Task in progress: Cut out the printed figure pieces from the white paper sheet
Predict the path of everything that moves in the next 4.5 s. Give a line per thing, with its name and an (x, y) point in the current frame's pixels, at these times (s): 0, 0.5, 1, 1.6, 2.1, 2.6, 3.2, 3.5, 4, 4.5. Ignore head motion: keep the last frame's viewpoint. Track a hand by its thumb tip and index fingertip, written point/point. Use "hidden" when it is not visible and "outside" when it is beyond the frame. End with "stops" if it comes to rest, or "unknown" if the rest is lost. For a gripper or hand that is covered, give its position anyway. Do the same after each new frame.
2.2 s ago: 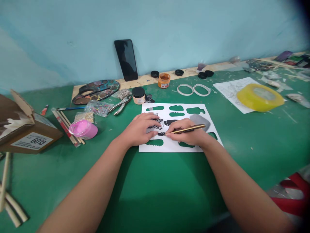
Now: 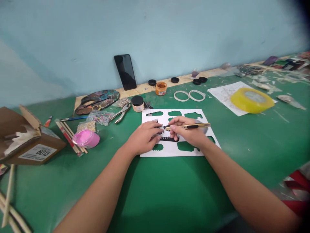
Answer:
slim gold craft knife: (191, 126) (186, 134) (186, 134) (186, 134) (185, 134) (186, 136) (186, 136) (187, 136) (195, 127) (192, 123)
right hand: (168, 127)/(168, 127) (168, 138)/(169, 139) (168, 139)/(168, 140) (168, 139)/(168, 141) (168, 140)/(168, 141) (169, 140)/(169, 142) (170, 140)/(168, 142) (170, 141)/(169, 142) (174, 129)/(177, 129) (185, 125)/(180, 112)

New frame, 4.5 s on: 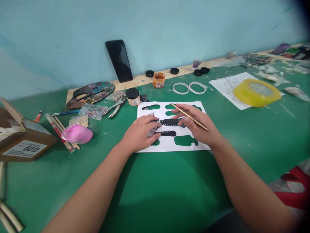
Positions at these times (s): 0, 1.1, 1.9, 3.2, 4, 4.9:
slim gold craft knife: (190, 117) (182, 117) (175, 132) hidden hidden hidden
right hand: (182, 119)/(177, 106) (177, 120)/(176, 117) (172, 135)/(163, 133) (171, 138)/(165, 136) (172, 137)/(167, 137) (175, 139)/(171, 139)

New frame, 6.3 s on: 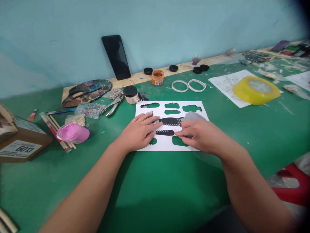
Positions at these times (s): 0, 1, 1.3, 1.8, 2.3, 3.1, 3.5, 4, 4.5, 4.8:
white printed paper sheet with cutouts: (173, 124) (173, 124) (173, 124) (174, 121) (188, 115) (175, 131) (175, 135) (176, 134) (175, 139) (176, 140)
slim gold craft knife: hidden (189, 135) (191, 133) (170, 121) (176, 115) (184, 110) (184, 111) (188, 111) (190, 112) (192, 111)
left hand: (155, 132)/(163, 125) (155, 132)/(163, 124) (155, 132)/(163, 124) (142, 113)/(142, 109) (154, 115)/(149, 102) (153, 121)/(152, 118) (154, 130)/(149, 121) (158, 118)/(156, 124) (159, 121)/(157, 128) (160, 122)/(160, 127)
right hand: (180, 136)/(176, 138) (184, 135)/(179, 138) (185, 133)/(180, 134) (161, 132)/(164, 120) (173, 115)/(175, 120) (170, 112)/(181, 97) (167, 115)/(178, 96) (170, 115)/(181, 99) (170, 115)/(180, 102) (170, 116)/(181, 101)

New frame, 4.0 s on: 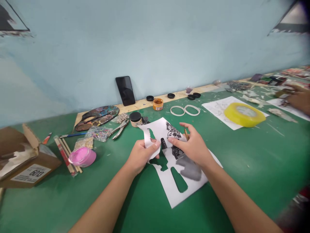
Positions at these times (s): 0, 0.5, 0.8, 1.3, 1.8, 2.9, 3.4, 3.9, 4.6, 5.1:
white printed paper sheet with cutouts: (178, 157) (177, 162) (178, 163) (177, 163) (177, 163) (181, 163) (180, 160) (181, 159) (182, 159) (178, 158)
slim gold craft knife: (186, 135) (188, 136) (190, 136) (190, 137) (193, 136) (181, 146) (178, 147) (175, 150) (175, 150) (200, 130)
left hand: (161, 142)/(159, 147) (161, 145)/(160, 151) (162, 146)/(162, 150) (162, 147)/(160, 152) (161, 146)/(160, 149) (163, 148)/(161, 149) (163, 148)/(160, 151) (161, 147)/(159, 149) (163, 148)/(159, 137) (158, 146)/(157, 136)
right hand: (171, 138)/(179, 124) (171, 139)/(179, 126) (171, 140)/(179, 126) (171, 141)/(180, 126) (172, 141)/(182, 124) (169, 145)/(169, 140) (166, 149)/(166, 144) (168, 149)/(162, 145) (169, 146)/(165, 139) (185, 131)/(194, 121)

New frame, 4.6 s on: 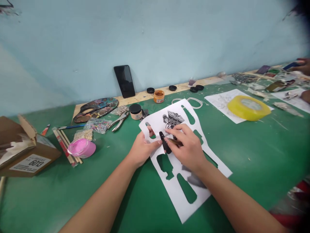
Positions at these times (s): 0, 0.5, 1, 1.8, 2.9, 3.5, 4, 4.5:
white printed paper sheet with cutouts: (183, 151) (179, 150) (185, 153) (187, 153) stops
slim gold craft knife: (176, 142) (203, 122) (212, 126) (214, 127) stops
left hand: (164, 140)/(160, 129) (158, 138)/(157, 128) (162, 142)/(163, 134) (164, 143)/(164, 136) (165, 143)/(163, 137) (165, 142)/(162, 137) (162, 140)/(157, 133) (163, 138)/(155, 132)
right hand: (170, 138)/(166, 131) (187, 124)/(197, 113) (190, 131)/(193, 122) (192, 131)/(196, 123) (192, 131)/(199, 127) (193, 131)/(196, 125) (192, 130)/(196, 119) (193, 128)/(198, 119)

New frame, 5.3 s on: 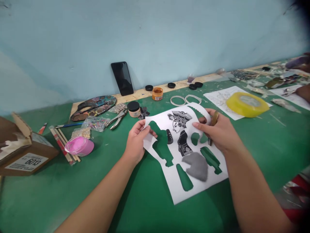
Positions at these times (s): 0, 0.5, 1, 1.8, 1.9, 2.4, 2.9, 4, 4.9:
white printed paper sheet with cutouts: (184, 149) (185, 153) (183, 156) (183, 161) (181, 165) (176, 161) stops
slim gold craft knife: (201, 123) (195, 123) (198, 129) (245, 94) (227, 124) (183, 122) (181, 121) (176, 121) (176, 121)
left hand: (152, 126)/(150, 123) (151, 133)/(151, 120) (163, 146)/(162, 131) (163, 148)/(163, 132) (163, 149)/(163, 132) (159, 141)/(162, 130) (163, 145)/(163, 131) unknown

